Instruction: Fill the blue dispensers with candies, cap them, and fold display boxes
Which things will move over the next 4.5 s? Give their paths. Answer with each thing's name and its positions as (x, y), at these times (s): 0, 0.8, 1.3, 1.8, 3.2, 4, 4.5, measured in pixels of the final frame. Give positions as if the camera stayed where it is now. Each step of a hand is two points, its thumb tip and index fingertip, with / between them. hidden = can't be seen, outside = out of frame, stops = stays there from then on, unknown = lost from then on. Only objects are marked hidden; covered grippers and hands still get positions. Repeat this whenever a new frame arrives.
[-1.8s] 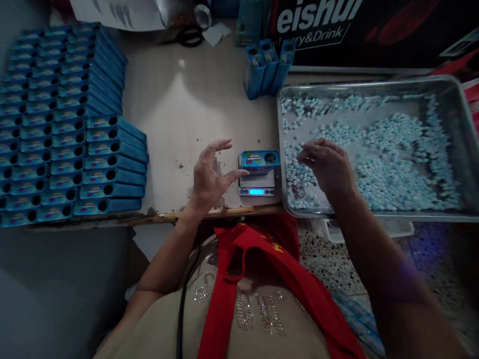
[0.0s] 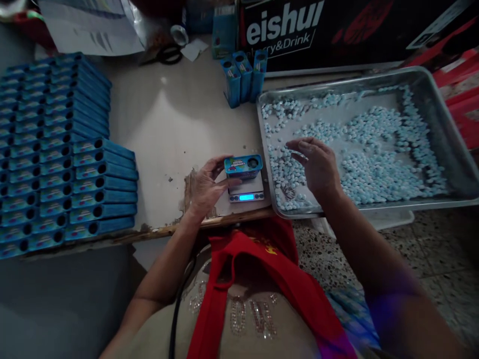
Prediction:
blue candy dispenser: (242, 167) (243, 167) (250, 166) (267, 156) (165, 97) (88, 149) hidden
blue candy dispenser: (231, 83) (231, 83) (231, 83) (231, 83) (231, 83) (237, 134) (240, 170)
left hand: (241, 178)/(230, 158) (248, 181)/(230, 144) (258, 182)/(253, 146) (251, 165)/(265, 152) (175, 108)/(166, 84) (112, 150)/(111, 138) (117, 146)/(112, 122)
right hand: (300, 143)/(294, 146) (296, 146)/(293, 149) (292, 147)/(290, 150) (294, 133)/(277, 154) (262, 104)/(259, 100) unknown

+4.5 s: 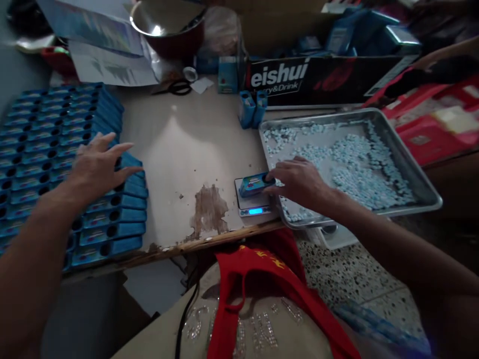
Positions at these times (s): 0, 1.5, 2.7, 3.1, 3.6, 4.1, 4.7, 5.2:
blue candy dispenser: (254, 184) (267, 177) (256, 176) (258, 181) (258, 181) (258, 181) (280, 159) (280, 159)
left hand: (144, 164)/(138, 143) (273, 185)/(266, 169) (261, 183)/(251, 171) (252, 192)/(240, 170) (219, 187)/(210, 174) (230, 195)/(220, 180) (270, 170)/(281, 162) (269, 172)/(279, 164)
right hand: (269, 184)/(273, 179) (327, 144)/(296, 145) (312, 165)/(321, 156) (302, 162)/(307, 163) (287, 169)/(283, 168) (278, 170)/(275, 162) (299, 156)/(289, 163) (295, 160)/(291, 162)

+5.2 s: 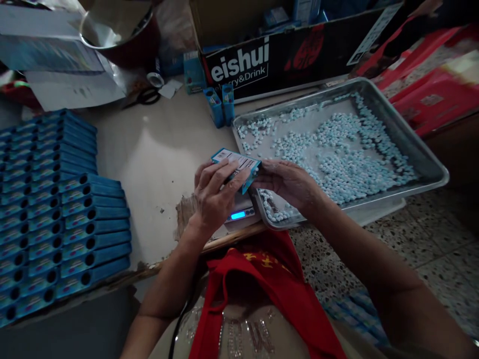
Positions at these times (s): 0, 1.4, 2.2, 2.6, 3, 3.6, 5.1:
blue candy dispenser: (238, 169) (78, 182) (78, 174) stops
blue candy dispenser: (228, 103) hidden (233, 191) stops
left hand: (236, 180)/(246, 170) (81, 183)/(86, 168) unknown

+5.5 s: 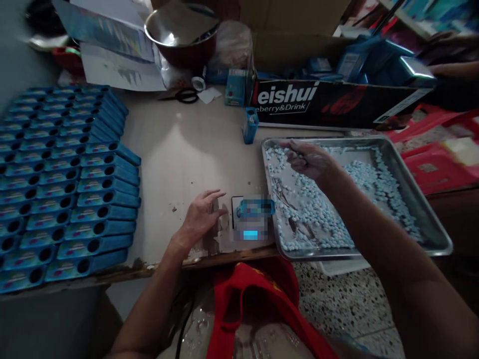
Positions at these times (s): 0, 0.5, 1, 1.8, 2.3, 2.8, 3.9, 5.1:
blue candy dispenser: (255, 208) (255, 208) (257, 208) (190, 203) (114, 135) (111, 142) stops
blue candy dispenser: (250, 126) (252, 125) (270, 158) (259, 219) (259, 219) (259, 219) (262, 209) (253, 214)
left hand: (224, 211)/(226, 194) (223, 211)/(223, 194) (258, 219)/(254, 196) (192, 203)/(179, 189) (120, 139)/(119, 123) (141, 145)/(122, 126) (261, 219)/(258, 201) (254, 225)/(245, 205)
right hand: (285, 140)/(284, 149) (260, 120)/(259, 120) (276, 152)/(284, 161) unknown

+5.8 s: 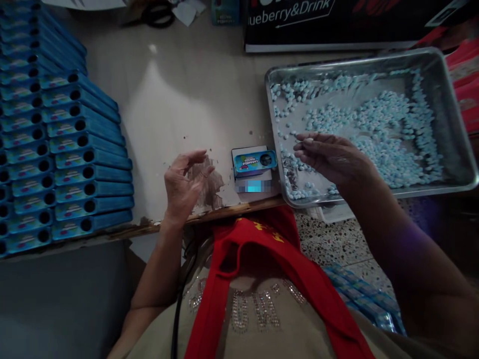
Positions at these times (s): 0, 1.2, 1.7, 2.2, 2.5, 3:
blue candy dispenser: (254, 163) (254, 162) (260, 158) (63, 56) (70, 82) (70, 82)
left hand: (215, 167)/(206, 153) (247, 177)/(236, 154) (251, 162)/(258, 143) (84, 53)/(62, 40) (112, 98)/(78, 59) (181, 191)/(179, 171)
right hand: (300, 144)/(300, 140) (276, 158)/(264, 153) (293, 145)/(289, 133) (298, 128)/(296, 127) (257, 192)/(248, 183) (248, 204)/(242, 199)

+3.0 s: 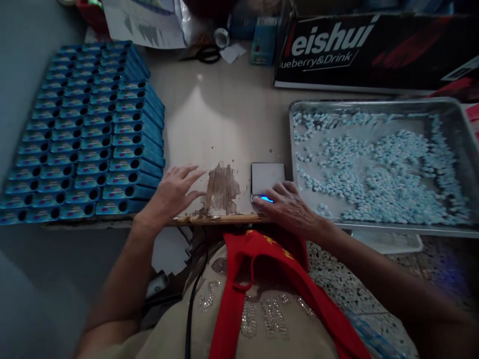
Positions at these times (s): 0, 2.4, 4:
small silver digital scale: (268, 182) (240, 73) (245, 75)
flat teal display box: (264, 41) (264, 41) outside
left hand: (203, 190)/(205, 172) (201, 211)/(197, 196) (199, 206)/(196, 193)
right hand: (262, 213)/(256, 207) (226, 50)/(233, 44) outside

